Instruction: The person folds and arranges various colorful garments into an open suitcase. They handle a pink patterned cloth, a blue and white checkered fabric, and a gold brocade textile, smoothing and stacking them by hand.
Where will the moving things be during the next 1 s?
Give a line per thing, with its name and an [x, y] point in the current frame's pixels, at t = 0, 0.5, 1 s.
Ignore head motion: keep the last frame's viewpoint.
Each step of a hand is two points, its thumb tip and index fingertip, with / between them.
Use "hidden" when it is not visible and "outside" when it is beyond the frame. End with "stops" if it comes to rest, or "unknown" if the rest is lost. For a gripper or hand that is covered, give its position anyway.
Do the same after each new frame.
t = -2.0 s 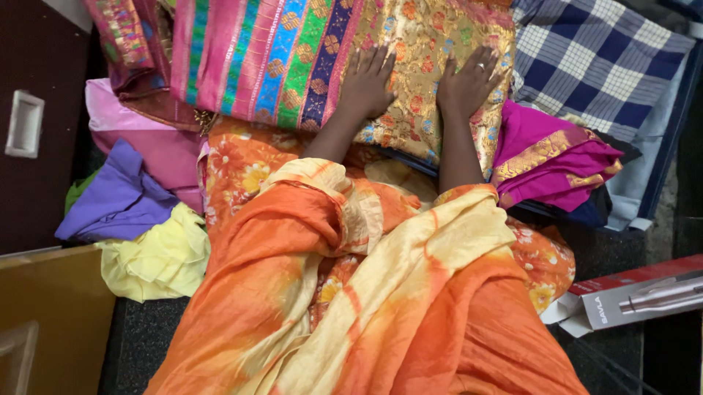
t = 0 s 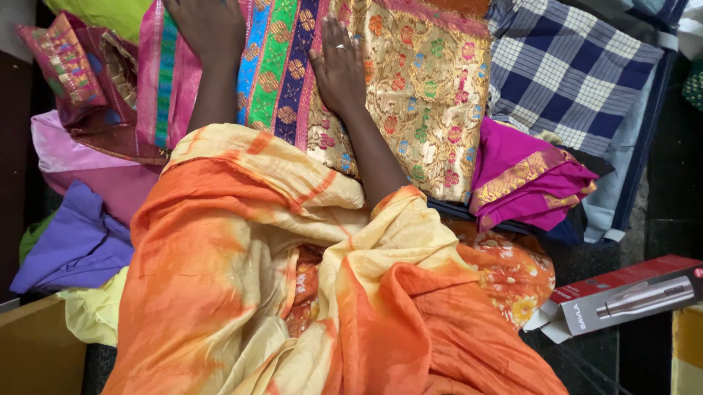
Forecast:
right hand: [311, 51]/[325, 19] [320, 63]/[341, 38] [323, 77]/[338, 48]

